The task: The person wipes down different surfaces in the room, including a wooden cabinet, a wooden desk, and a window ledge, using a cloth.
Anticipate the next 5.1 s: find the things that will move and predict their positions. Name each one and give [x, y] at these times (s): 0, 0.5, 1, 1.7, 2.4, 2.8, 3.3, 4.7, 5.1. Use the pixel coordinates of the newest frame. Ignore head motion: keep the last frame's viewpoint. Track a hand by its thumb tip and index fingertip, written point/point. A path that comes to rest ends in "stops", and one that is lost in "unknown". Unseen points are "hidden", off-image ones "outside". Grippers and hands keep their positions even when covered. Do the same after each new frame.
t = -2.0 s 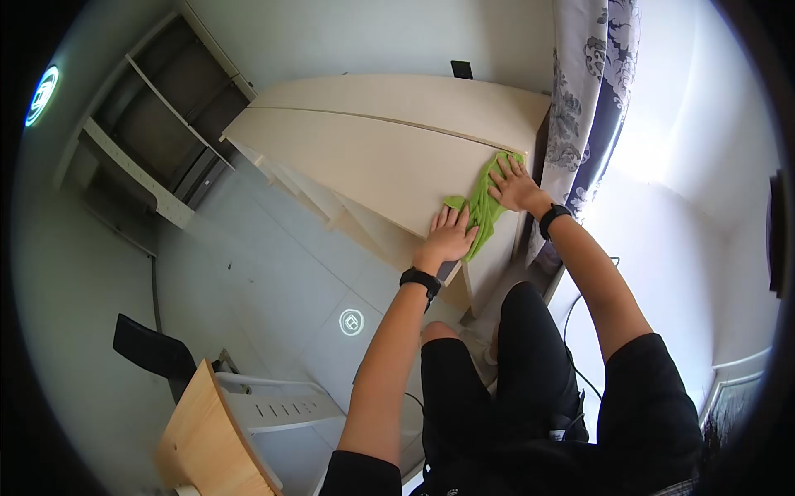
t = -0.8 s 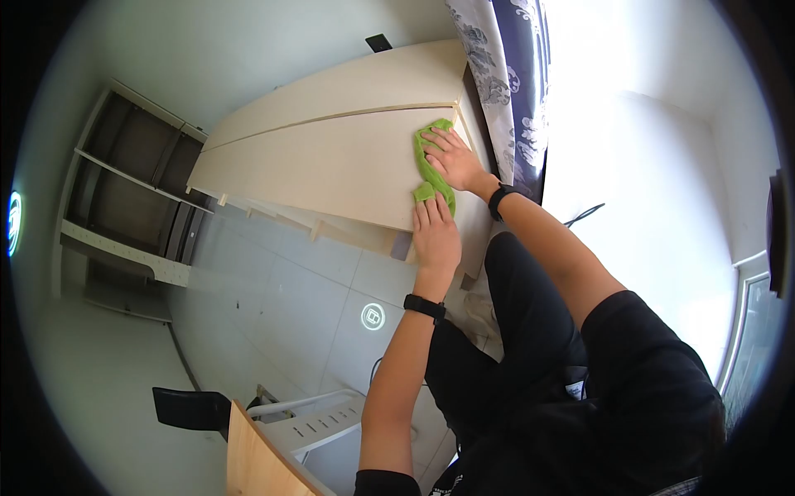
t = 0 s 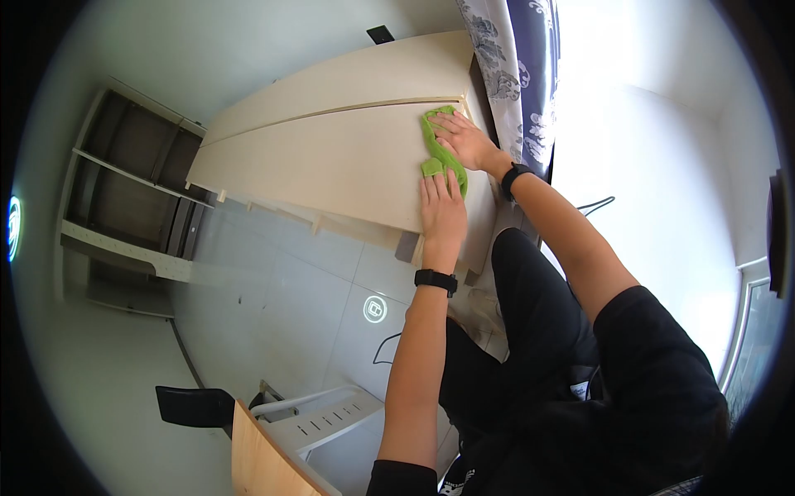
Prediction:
green cleaning cloth: [439, 153] [440, 178] [431, 204] [399, 190] [413, 192] [420, 153] [416, 125] [404, 158] [414, 123]
left hand: [455, 200]/[447, 170] [466, 222]/[449, 201] [433, 240]/[415, 217] [380, 191]/[362, 182] [404, 218]/[386, 194] [408, 174]/[403, 165] [405, 130]/[395, 123] [398, 164]/[386, 159] [412, 124]/[400, 117]
right hand: [439, 141]/[432, 129] [448, 179]/[435, 166] [428, 189]/[419, 174] [416, 199]/[407, 182] [419, 181]/[412, 159] [431, 136]/[427, 117] [433, 122]/[432, 109] [412, 154]/[409, 137] [425, 125]/[423, 111]

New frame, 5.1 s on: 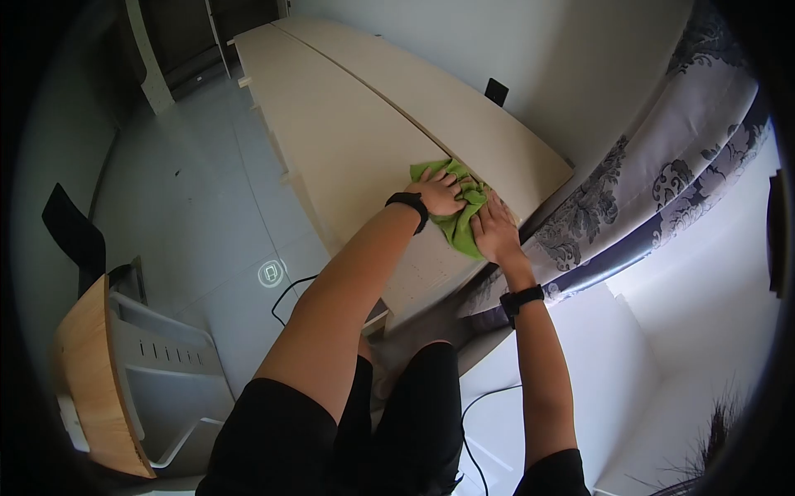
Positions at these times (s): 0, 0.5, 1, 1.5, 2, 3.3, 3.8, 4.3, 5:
green cleaning cloth: [465, 203] [413, 168] [330, 159] [343, 206] [403, 248] [349, 130] [340, 126] [353, 232] [226, 489]
right hand: [475, 217]/[481, 202] [428, 183]/[441, 168] [330, 169]/[341, 154] [345, 224]/[354, 202] [410, 268]/[417, 243] [373, 124]/[384, 111] [363, 121]/[371, 110] [370, 217]/[378, 211] [258, 473]/[245, 461]

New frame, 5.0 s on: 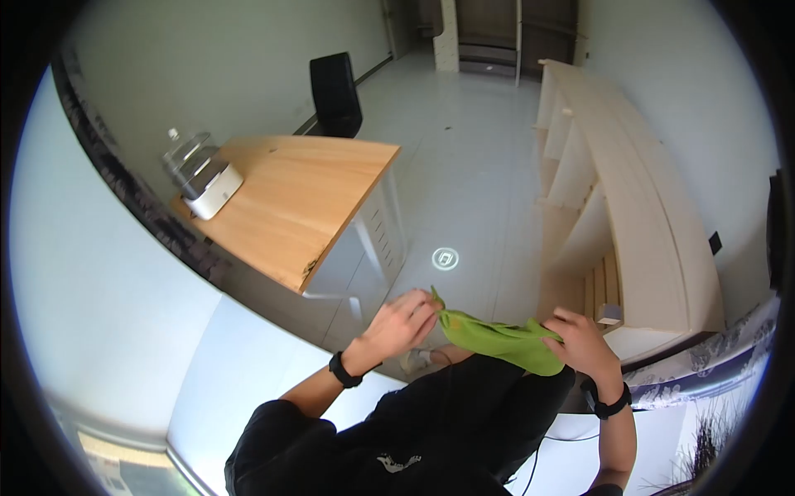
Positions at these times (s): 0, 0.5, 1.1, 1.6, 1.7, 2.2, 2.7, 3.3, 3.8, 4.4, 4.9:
green cleaning cloth: [499, 341] [347, 339] [267, 356] [300, 349] [299, 341] [269, 341] [286, 311] [302, 253] [289, 243] [263, 235] [254, 231]
left hand: [432, 317]/[436, 308] [253, 330]/[261, 319] [197, 345]/[199, 335] [233, 343]/[234, 337] [234, 344]/[234, 340] [221, 375]/[220, 376] [229, 357]/[228, 352] [288, 264]/[269, 254] [273, 251]/[258, 239] [248, 240]/[236, 233] [244, 237]/[234, 233]
right hand: [547, 342]/[547, 329] [409, 336]/[392, 318] [362, 352]/[362, 337] [399, 323]/[402, 316] [391, 301]/[395, 298] [343, 268]/[345, 262] [364, 250]/[370, 246] [314, 241]/[315, 223] [295, 236]/[295, 218] [270, 229]/[271, 215] [260, 226]/[263, 211]

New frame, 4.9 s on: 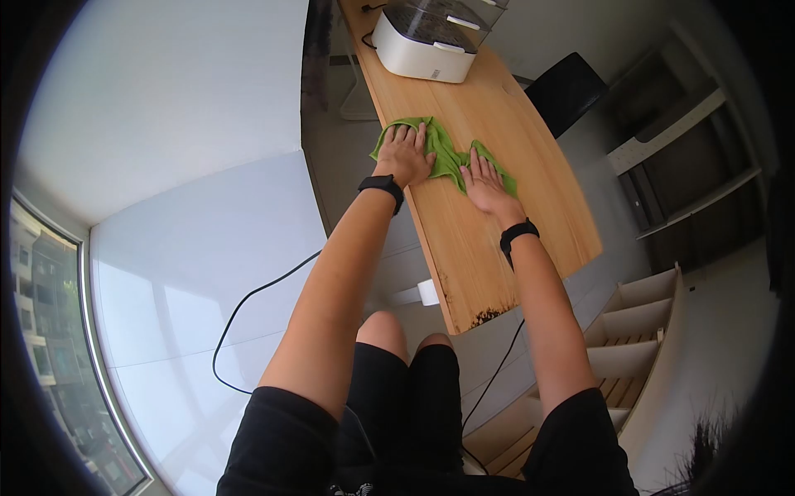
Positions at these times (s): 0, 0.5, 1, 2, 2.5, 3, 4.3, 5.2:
green cleaning cloth: [447, 159] [473, 225] [483, 292] [483, 227] [452, 159] [434, 110] [467, 208] [518, 279]
left hand: [433, 152]/[420, 124] [458, 238]/[451, 199] [465, 315]/[469, 275] [458, 211]/[449, 168] [431, 143]/[421, 111] [413, 99]/[405, 76] [447, 230]/[442, 193] [508, 309]/[499, 274]
right hand: [463, 167]/[477, 149] [478, 233]/[496, 205] [492, 293]/[504, 265] [500, 239]/[509, 215] unknown

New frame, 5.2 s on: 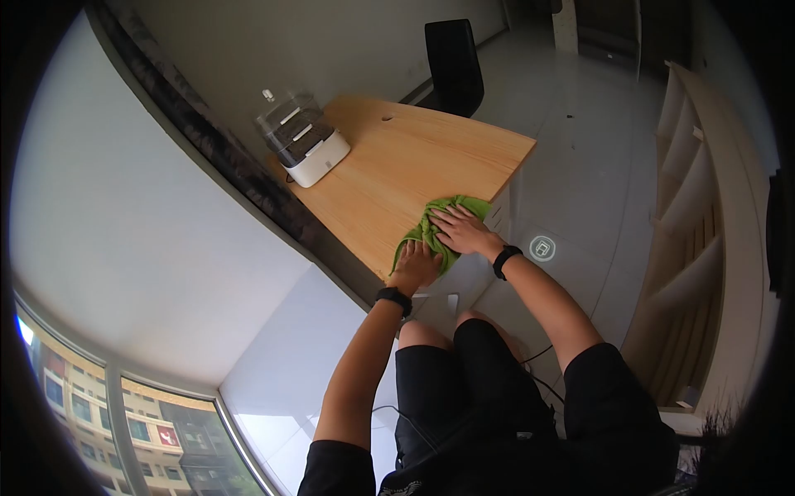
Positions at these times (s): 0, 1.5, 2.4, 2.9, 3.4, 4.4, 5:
green cleaning cloth: [435, 232] [499, 175] [420, 254] [409, 239] [402, 232] [292, 372] [277, 433]
left hand: [440, 256]/[422, 241] [497, 201]/[492, 177] [411, 267]/[397, 247] [385, 244]/[371, 229] [381, 239]/[365, 226] [237, 389]/[232, 386] [200, 421]/[198, 419]
right hand: [439, 235]/[433, 217] [504, 161]/[508, 149] [433, 248]/[428, 230] [422, 224]/[418, 208] [417, 217]/[418, 199] [378, 330]/[357, 318] [342, 384]/[341, 375]

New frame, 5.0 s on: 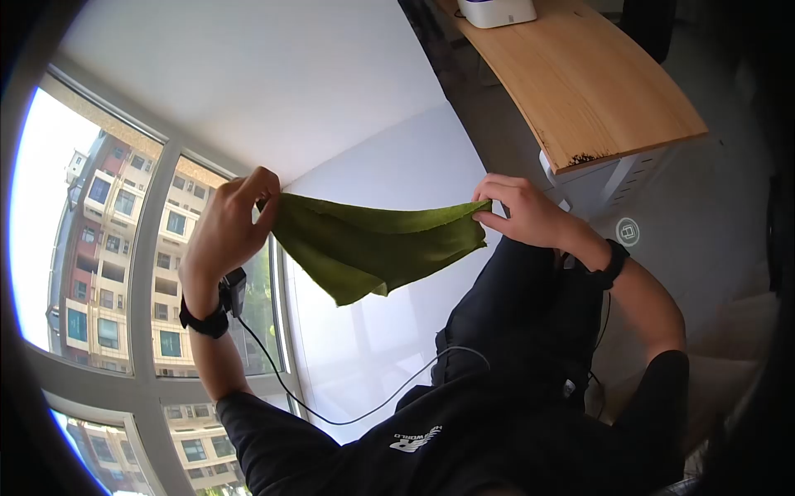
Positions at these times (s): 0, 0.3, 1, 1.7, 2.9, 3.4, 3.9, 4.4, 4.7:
green cleaning cloth: [375, 243] [465, 219] [446, 243] [420, 235] [442, 189] [437, 158] [440, 155] [452, 193] [457, 233]
left hand: [274, 197]/[274, 193] [371, 217]/[371, 215] [362, 266]/[366, 267] [363, 259]/[364, 260] [438, 199]/[436, 182] [436, 165]/[432, 152] [439, 161]/[433, 148] [452, 206]/[444, 189] [460, 252]/[451, 232]
right hand: [478, 217]/[483, 205] [531, 223]/[538, 215] [525, 210]/[527, 206] [486, 179]/[484, 180] [464, 195]/[452, 179] [451, 168]/[444, 153] [452, 166]/[445, 155] [479, 207]/[458, 197] [492, 243]/[465, 237]

